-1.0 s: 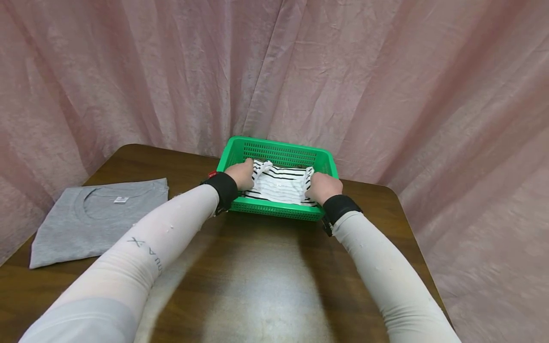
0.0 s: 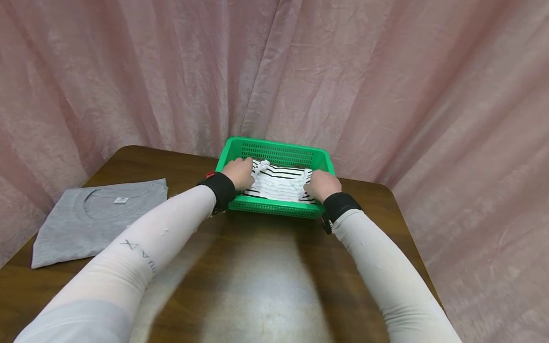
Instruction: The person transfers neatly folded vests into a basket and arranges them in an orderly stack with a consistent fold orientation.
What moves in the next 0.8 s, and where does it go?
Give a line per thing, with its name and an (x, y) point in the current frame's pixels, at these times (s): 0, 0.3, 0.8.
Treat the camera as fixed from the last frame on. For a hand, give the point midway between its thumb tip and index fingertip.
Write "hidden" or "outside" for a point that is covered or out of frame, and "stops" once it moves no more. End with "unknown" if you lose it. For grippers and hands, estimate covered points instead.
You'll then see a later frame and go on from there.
right hand: (308, 189) (304, 181) (297, 175)

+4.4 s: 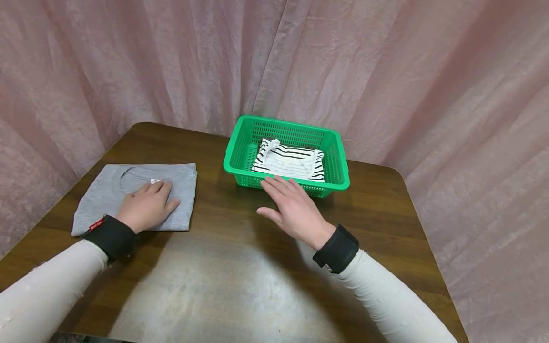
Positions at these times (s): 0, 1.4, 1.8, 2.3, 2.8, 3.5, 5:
gray folded vest: (136, 198) (189, 224) (201, 226) (221, 229) (237, 231) (253, 234) (258, 233)
left hand: (173, 192) (222, 223) (233, 226) (249, 228) (265, 230) (279, 233) (214, 210)
right hand: (258, 197) (268, 224) (269, 231) (279, 225) (289, 238) (294, 243) (298, 236)

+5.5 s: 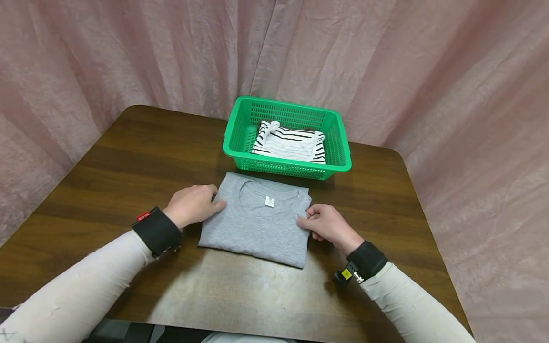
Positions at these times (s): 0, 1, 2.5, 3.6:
gray folded vest: (259, 218) (260, 220) (269, 219) (279, 187)
left hand: (218, 202) (223, 200) (226, 203) (232, 169)
right hand: (299, 221) (299, 225) (309, 221) (324, 189)

